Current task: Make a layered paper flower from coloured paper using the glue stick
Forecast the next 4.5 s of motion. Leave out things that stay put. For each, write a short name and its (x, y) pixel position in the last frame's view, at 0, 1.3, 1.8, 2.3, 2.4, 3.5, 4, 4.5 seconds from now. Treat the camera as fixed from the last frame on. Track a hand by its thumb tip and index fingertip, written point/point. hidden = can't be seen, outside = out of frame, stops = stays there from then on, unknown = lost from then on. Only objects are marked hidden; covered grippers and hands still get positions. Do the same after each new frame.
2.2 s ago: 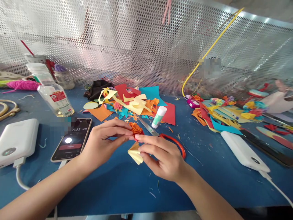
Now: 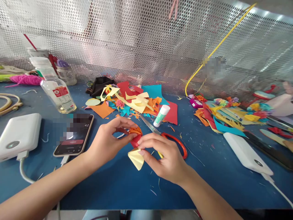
red and orange paper flower: (136, 136) (136, 134) (137, 135) (138, 135) (137, 136) (135, 138) (138, 143) (138, 148)
folded pale yellow paper: (136, 159) (137, 157) (139, 155) (140, 155) (139, 156) (143, 154) stops
left hand: (136, 135)/(133, 128) (135, 132)/(133, 119) (136, 133)/(137, 125) (136, 134)/(136, 125) (135, 132)/(136, 126) (133, 135)/(136, 130) (137, 139)/(139, 131) (139, 143)/(137, 140)
right hand: (143, 152)/(140, 151) (144, 149)/(142, 149) (145, 148)/(145, 146) (146, 148)/(146, 146) (145, 148)/(145, 148) (148, 132)/(145, 129) (145, 138)/(141, 140) (143, 142)/(139, 145)

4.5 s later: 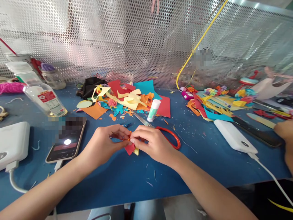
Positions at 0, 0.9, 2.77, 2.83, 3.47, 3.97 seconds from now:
red and orange paper flower: (130, 145) (135, 140) (124, 138) (124, 139) (127, 141) (126, 143)
white and green glue stick: (153, 111) (153, 111) hidden (149, 121) (150, 123) (151, 125)
left hand: (131, 140)/(129, 138) (132, 140)/(133, 140) (123, 133)/(122, 135) (123, 133)/(122, 137) (126, 135)/(125, 139) (128, 136)/(126, 141)
right hand: (134, 138)/(131, 142) (137, 134)/(136, 138) unknown

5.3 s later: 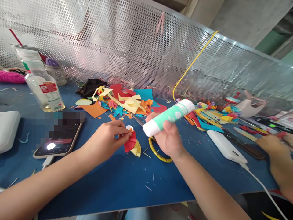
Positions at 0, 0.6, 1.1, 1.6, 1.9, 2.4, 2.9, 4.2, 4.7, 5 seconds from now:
red and orange paper flower: (130, 141) (134, 140) (131, 133) (131, 131) (132, 133) (132, 134) (137, 140) (131, 144) (135, 144) (136, 145)
white and green glue stick: (168, 118) (165, 128) (141, 146) (156, 149) (160, 146) (157, 158) (163, 148) (142, 132) stops
left hand: (130, 133)/(131, 138) (134, 134)/(134, 136) (134, 133)/(134, 138) (133, 127)/(134, 133) (133, 132)/(137, 135) (131, 136)/(135, 143) (136, 139)/(137, 149) (129, 137)/(129, 141) (133, 137)/(135, 139) (135, 137)/(136, 141)
right hand: (162, 121)/(149, 120) (143, 136)/(146, 126) (140, 137)/(135, 130) (140, 138)/(138, 129) (140, 143)/(140, 131) (140, 145)/(135, 136) (140, 140)/(140, 128) (136, 139)/(133, 133) (140, 134)/(139, 139) (141, 135)/(141, 140)

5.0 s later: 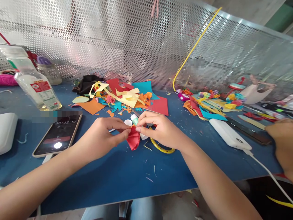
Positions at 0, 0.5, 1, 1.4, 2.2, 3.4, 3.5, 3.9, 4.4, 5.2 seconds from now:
red and orange paper flower: (133, 139) (133, 141) (133, 140) (134, 140) (133, 143) (133, 139) (133, 139) (133, 137) (132, 140) (132, 118)
left hand: (132, 131)/(134, 134) (132, 133)/(133, 135) (133, 133)/(134, 136) (132, 134)/(134, 137) (131, 135)/(133, 139) (131, 136)/(128, 140) (132, 137)/(129, 140) (131, 133)/(133, 135) (128, 138)/(128, 138) (128, 125)/(127, 119)
right hand: (138, 128)/(139, 133) (137, 129)/(137, 134) (137, 129)/(137, 134) (137, 130)/(137, 134) (135, 134)/(136, 136) (135, 131)/(135, 137) (134, 132)/(135, 137) (135, 129)/(135, 133) (131, 131)/(130, 136) (136, 120)/(132, 105)

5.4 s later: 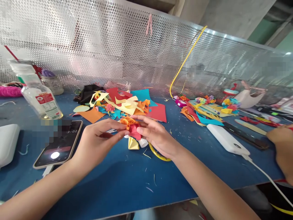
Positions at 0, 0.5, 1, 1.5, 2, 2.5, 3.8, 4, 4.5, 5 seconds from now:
red and orange paper flower: (131, 128) (131, 129) (131, 130) (133, 130) (132, 131) (130, 133) (128, 136) (125, 141) stops
white and green glue stick: (142, 141) (142, 141) (142, 141) (142, 141) (142, 141) (142, 141) (142, 141) (142, 141) (150, 117) (138, 126)
left hand: (127, 132)/(126, 130) (126, 133)/(125, 131) (127, 139)/(127, 134) (125, 140)/(132, 135) (126, 136)/(128, 131) (127, 135)/(128, 135) (126, 132)/(127, 132) (125, 133)/(127, 134) (127, 138)/(129, 136) (128, 139)/(128, 138)
right hand: (136, 129)/(131, 116) (136, 130)/(130, 116) (136, 129)/(133, 121) (138, 131)/(134, 119) (136, 132)/(133, 119) (129, 138)/(131, 125) (152, 108)/(149, 107) (146, 123)/(137, 122) (142, 126)/(139, 116) (134, 136)/(135, 120)

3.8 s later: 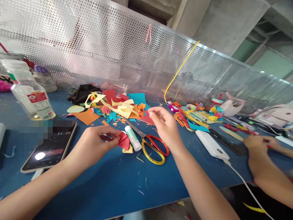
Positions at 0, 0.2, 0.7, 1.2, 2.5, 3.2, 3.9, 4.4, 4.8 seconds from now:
red and orange paper flower: (124, 141) (120, 145) (121, 143) (120, 145) (127, 144) (129, 145) (128, 147) (128, 148) (133, 148)
white and green glue stick: (133, 138) (133, 138) (148, 124) (137, 131) (144, 129) (146, 130) (143, 129) (143, 130) (156, 125)
left hand: (122, 137)/(123, 136) (121, 138)/(123, 138) (123, 142)/(124, 140) (124, 144)/(124, 143) (123, 138)/(125, 134) (124, 143)/(127, 135) (125, 143)/(128, 135) (125, 141)/(126, 134) (127, 143)/(128, 136)
right hand: (148, 115)/(145, 114) (141, 127)/(133, 127) (137, 131)/(135, 121) (129, 140)/(131, 125) (138, 135)/(140, 125) (138, 135)/(141, 126) (143, 130)/(137, 124) (144, 130)/(139, 130) (146, 126)/(150, 116)

